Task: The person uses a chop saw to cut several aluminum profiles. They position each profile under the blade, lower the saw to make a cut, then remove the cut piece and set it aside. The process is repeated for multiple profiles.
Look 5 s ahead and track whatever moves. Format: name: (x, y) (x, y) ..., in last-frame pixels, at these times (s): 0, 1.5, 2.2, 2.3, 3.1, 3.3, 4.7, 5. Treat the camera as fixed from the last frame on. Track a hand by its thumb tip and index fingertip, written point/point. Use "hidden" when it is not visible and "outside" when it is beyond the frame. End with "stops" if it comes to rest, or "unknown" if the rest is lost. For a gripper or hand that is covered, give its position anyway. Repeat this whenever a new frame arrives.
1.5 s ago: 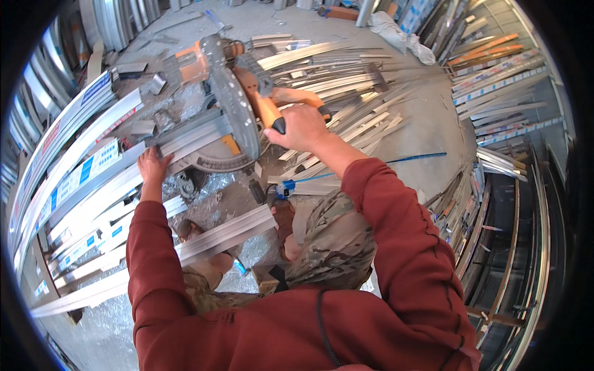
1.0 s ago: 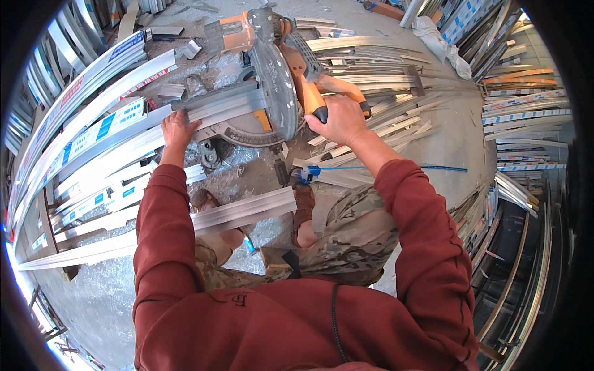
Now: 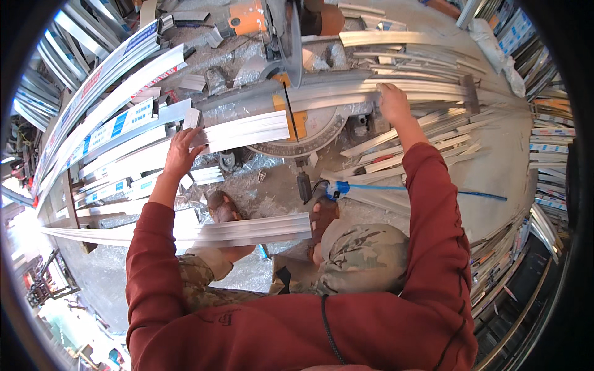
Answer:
short aluminum profile offcut: (195, 144) hidden (148, 227) stops
medium-length aluminum profile: (381, 91) (361, 151) (387, 91) (387, 90) (397, 145) (403, 171) (384, 321) (385, 325)
left hand: (201, 147)/(198, 127) (270, 163)/(267, 141) (254, 173)/(255, 164) (255, 175)/(257, 167) (278, 181)/(277, 157) (292, 196)/(296, 157) (337, 233)/(342, 212) (187, 184)/(173, 167)
right hand: (383, 93)/(380, 86) (404, 151)/(399, 150) (404, 94)/(404, 95) (407, 94)/(407, 94) (399, 141)/(398, 139) (394, 165)/(393, 160) (356, 306)/(358, 307) (387, 312)/(385, 319)

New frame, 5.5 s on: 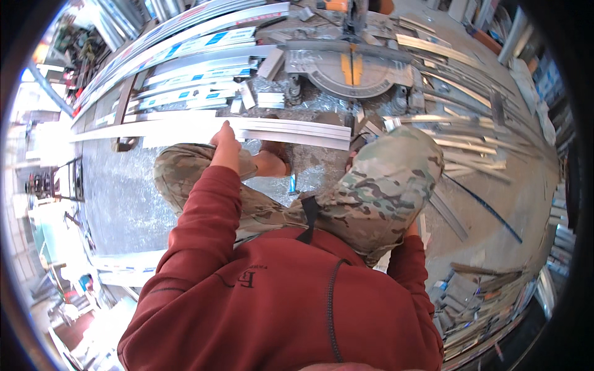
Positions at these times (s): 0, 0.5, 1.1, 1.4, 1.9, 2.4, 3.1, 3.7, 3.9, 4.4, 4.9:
orange and grey chop saw head: (355, 9) (355, 9) (355, 9) (355, 9) (355, 9) (355, 9) (355, 9) (355, 9) (355, 9) outside (356, 12)
long ribbed aluminum profile: (218, 129) (220, 130) (229, 121) (276, 104) (262, 115) (292, 97) (315, 74) (320, 68) (320, 66) (256, 68) (250, 69)
left hand: (227, 118)/(220, 135) (226, 126)/(230, 131) (225, 116)/(228, 117) (291, 102)/(292, 104) (262, 112)/(264, 117) (228, 100)/(230, 101) (199, 85)/(201, 86) (217, 76)/(221, 79) (250, 71)/(254, 74) (269, 63)/(264, 73) (271, 63)/(269, 72)
right hand: (398, 195)/(397, 194) (396, 186)/(395, 186) (383, 170)/(377, 171) (388, 138)/(376, 137) (415, 135)/(401, 133) (464, 126)/(460, 124) (422, 90)/(416, 91) (413, 85)/(413, 90) (423, 84)/(423, 88) outside (380, 24)/(405, 36)

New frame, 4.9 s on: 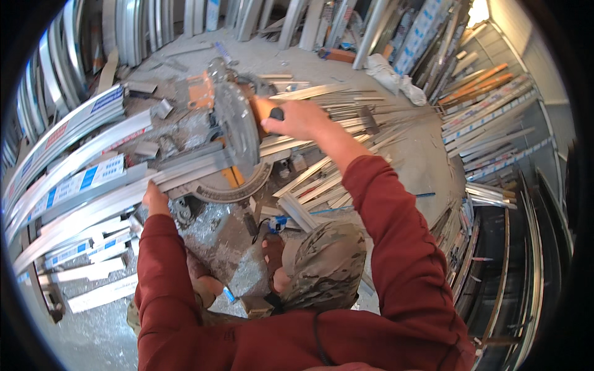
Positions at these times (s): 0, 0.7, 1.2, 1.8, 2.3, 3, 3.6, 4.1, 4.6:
orange and grey chop saw head: (235, 111) (237, 123) (237, 128) (239, 128) (239, 129) (238, 131) (240, 135) (236, 105) (231, 92)
long ribbed aluminum profile: (135, 193) (138, 192) (139, 190) (140, 189) (138, 189) (139, 189) (135, 194) (100, 209) (76, 227)
left hand: (151, 178)/(151, 186) (152, 176)/(152, 185) (151, 177)/(152, 184) (151, 176)/(153, 184) (150, 176)/(152, 182) (150, 176)/(151, 182) (152, 177)/(149, 187) (118, 195)/(119, 203) (88, 232)/(99, 230)
right hand: (266, 126)/(288, 123) (267, 151)/(286, 147) (269, 158)/(285, 154) (268, 168)/(285, 162) (268, 169)/(285, 162) (269, 175)/(285, 167) (270, 181)/(285, 168) (317, 88)/(318, 75) (284, 149)/(284, 143)

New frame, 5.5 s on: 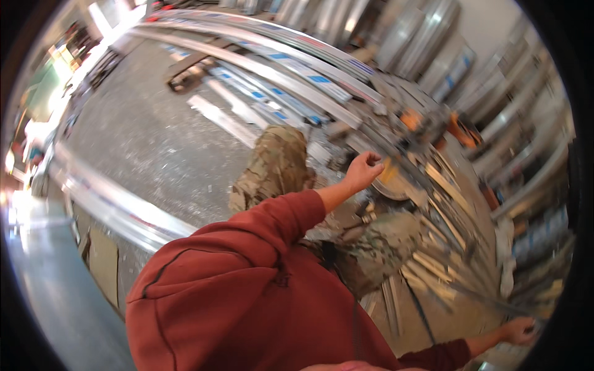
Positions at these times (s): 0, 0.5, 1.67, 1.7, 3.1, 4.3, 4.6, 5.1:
orange and grey chop saw head: (429, 130) (429, 130) (429, 130) (429, 130) (424, 141) stops
medium-length ribbed aluminum profile: (417, 215) (406, 229) (372, 231) (373, 230) (376, 236) stops
left hand: (380, 166)/(376, 161) (419, 200)/(427, 219) (379, 197)/(391, 215) (379, 196)/(391, 214) (388, 194)/(398, 216) (391, 191)/(399, 212) stops

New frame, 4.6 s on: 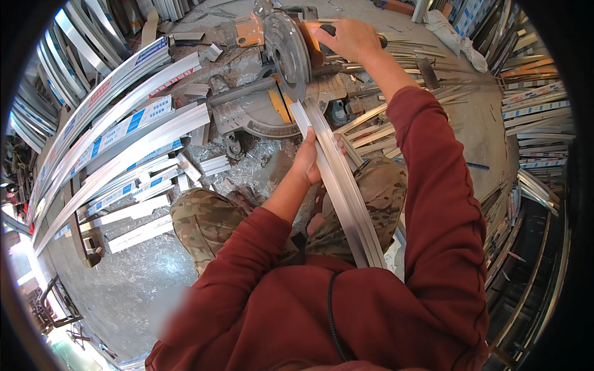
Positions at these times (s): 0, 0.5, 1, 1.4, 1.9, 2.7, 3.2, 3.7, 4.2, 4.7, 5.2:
left hand: (308, 127)/(338, 136) (311, 128)/(340, 137) (330, 147)/(337, 143) (329, 146)/(337, 142) (330, 147)/(338, 144) (330, 148)/(338, 144) (329, 147)/(337, 143) (329, 146)/(338, 142) (329, 146)/(337, 143) stops

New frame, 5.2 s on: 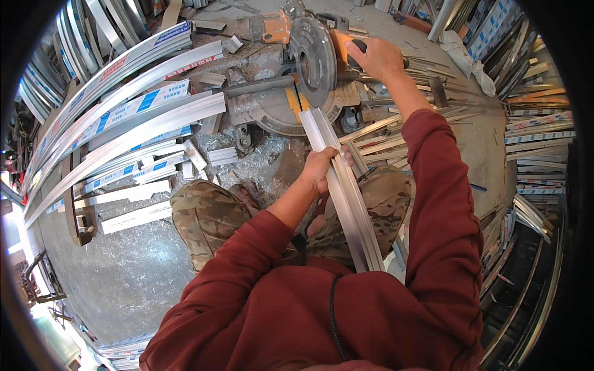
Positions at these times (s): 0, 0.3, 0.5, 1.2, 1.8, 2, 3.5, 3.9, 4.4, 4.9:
orange and grey chop saw head: (314, 56) (314, 56) (315, 54) (313, 54) (313, 56) (314, 55) (303, 27) stops
medium-length ribbed aluminum profile: (345, 189) (345, 189) (346, 190) (346, 188) (345, 188) (346, 188) (360, 180) (518, 156) (381, 166) (339, 175)
left hand: (337, 152)/(345, 148) (337, 151)/(345, 147) (337, 152)/(346, 148) (338, 151)/(346, 148) (338, 151)/(346, 147) (338, 151)/(346, 147) (345, 140)/(354, 140) (372, 160)/(386, 165) (287, 132)/(305, 123) (301, 134)/(318, 131)
right hand: (347, 46)/(362, 52) (347, 46)/(362, 52) (347, 41)/(363, 48) (346, 43)/(364, 51) (347, 46)/(364, 53) (348, 45)/(364, 54) (368, 179)/(375, 180) (508, 157)/(501, 164) (459, 205)/(449, 201) (419, 62)/(419, 64)

